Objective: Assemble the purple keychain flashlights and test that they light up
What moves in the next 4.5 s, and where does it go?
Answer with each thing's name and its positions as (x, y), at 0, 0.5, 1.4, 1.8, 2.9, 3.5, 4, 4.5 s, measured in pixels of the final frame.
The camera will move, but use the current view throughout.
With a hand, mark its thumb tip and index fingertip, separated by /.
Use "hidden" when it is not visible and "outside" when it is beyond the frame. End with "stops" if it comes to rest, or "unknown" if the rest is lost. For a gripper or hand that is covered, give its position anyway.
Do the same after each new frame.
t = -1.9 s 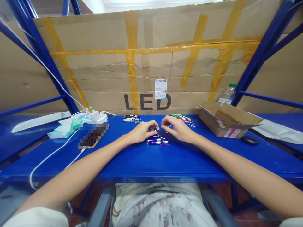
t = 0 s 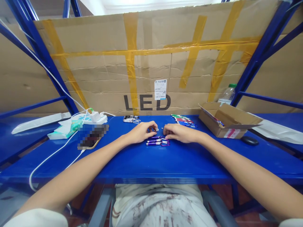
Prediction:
right hand: (165, 137)/(166, 137) (167, 138)/(168, 139) (162, 131)/(160, 133) (163, 127)/(161, 128) (162, 128)/(162, 129) (162, 130)/(159, 131) (161, 131)/(158, 131) (170, 124)/(165, 123)

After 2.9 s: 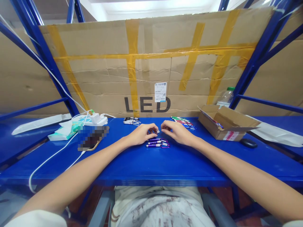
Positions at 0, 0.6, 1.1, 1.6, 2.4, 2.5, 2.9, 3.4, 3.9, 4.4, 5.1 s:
purple keychain flashlight: (155, 132) (155, 131) (155, 131) (156, 132) (155, 130) (156, 129) (157, 127) (157, 130) (159, 129) (154, 126) (156, 127)
flashlight end cap with carabiner: hidden hidden hidden (168, 128) (164, 129) stops
left hand: (158, 135)/(158, 133) (158, 135)/(158, 133) (158, 135)/(158, 132) (158, 135)/(158, 132) (158, 133)/(159, 131) (158, 131)/(159, 129) (159, 124)/(157, 132) (161, 128)/(157, 133) (158, 130)/(157, 131) (156, 126)/(155, 127) (158, 129)/(157, 128)
right hand: (163, 129)/(162, 131) (162, 132)/(159, 133) (161, 132)/(158, 133) (170, 126)/(165, 125) (163, 127)/(161, 128) (163, 127)/(160, 127) (162, 126)/(163, 128) (162, 129)/(162, 131) (159, 129)/(163, 134) (167, 132)/(169, 132) (161, 129)/(157, 128)

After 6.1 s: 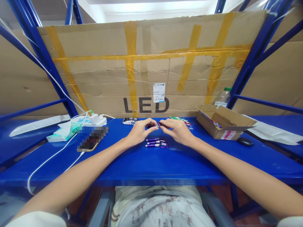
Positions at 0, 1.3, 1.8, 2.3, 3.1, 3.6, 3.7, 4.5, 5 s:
purple keychain flashlight: (157, 125) (153, 136) (153, 138) (153, 137) (153, 137) stops
bunch of purple keychain flashlights: (156, 144) (156, 144) (156, 144) (156, 141) (156, 139) stops
left hand: (158, 127)/(156, 126) (152, 130)/(152, 135) (155, 133)/(155, 134) (157, 145)/(156, 137) (155, 141)/(155, 137) stops
right hand: (160, 127)/(157, 128) (163, 133)/(161, 136) (161, 136)/(160, 137) (159, 142)/(163, 139) (160, 140)/(163, 139) (160, 142)/(160, 137) (160, 143)/(160, 137) (159, 141)/(159, 137) (160, 138)/(161, 138)

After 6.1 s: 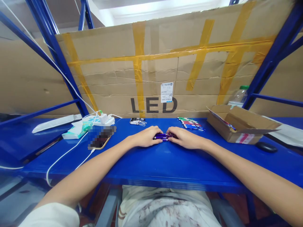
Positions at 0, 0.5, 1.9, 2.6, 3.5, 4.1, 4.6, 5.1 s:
left hand: (163, 141)/(163, 136) (162, 141)/(160, 135) (164, 143)/(161, 135) (161, 144)/(157, 134) stops
right hand: (168, 138)/(169, 138) (167, 137)/(166, 136) (170, 132)/(170, 136) (167, 140)/(169, 140) (167, 136)/(168, 137) (167, 134)/(166, 135) stops

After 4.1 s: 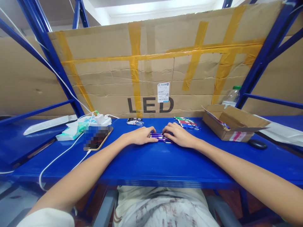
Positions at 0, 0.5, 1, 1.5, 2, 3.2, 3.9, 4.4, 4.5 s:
purple keychain flashlight: (157, 135) (157, 135) (157, 135) (157, 135) (157, 134) (157, 138) (166, 121) (167, 124) (166, 127)
left hand: (158, 140)/(156, 134) (158, 141)/(156, 135) (158, 140)/(156, 135) (158, 141)/(155, 134) (157, 139)/(153, 133) (149, 129)/(150, 130) (150, 122)/(151, 125) (147, 115)/(152, 121) (146, 114)/(152, 121)
right hand: (164, 133)/(163, 135) (165, 133)/(163, 135) (163, 133)/(162, 134) (163, 141)/(161, 135) (159, 142)/(155, 131) (159, 143)/(158, 142) (166, 124)/(163, 122) (167, 127)/(166, 127) (167, 130)/(165, 131)

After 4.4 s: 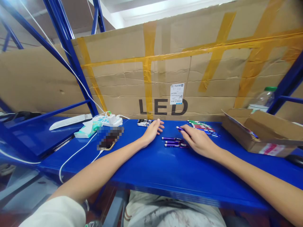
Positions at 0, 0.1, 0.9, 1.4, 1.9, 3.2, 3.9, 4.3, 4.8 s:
purple keychain flashlight: (180, 129) (179, 132) (179, 135) (178, 135) (178, 134) (177, 134) (175, 131) (174, 132) (177, 136)
left hand: (159, 117)/(164, 124) (157, 116)/(163, 123) (153, 114)/(164, 122) (151, 113)/(164, 121) (152, 113)/(164, 122) (149, 111)/(163, 120) stops
right hand: (181, 131)/(179, 132) (180, 135)/(178, 136) (180, 137)/(176, 137) (181, 138)/(175, 135) (180, 135)/(175, 136) (181, 135)/(174, 134) (181, 131)/(174, 132) (179, 134)/(171, 131) (178, 137)/(174, 138)

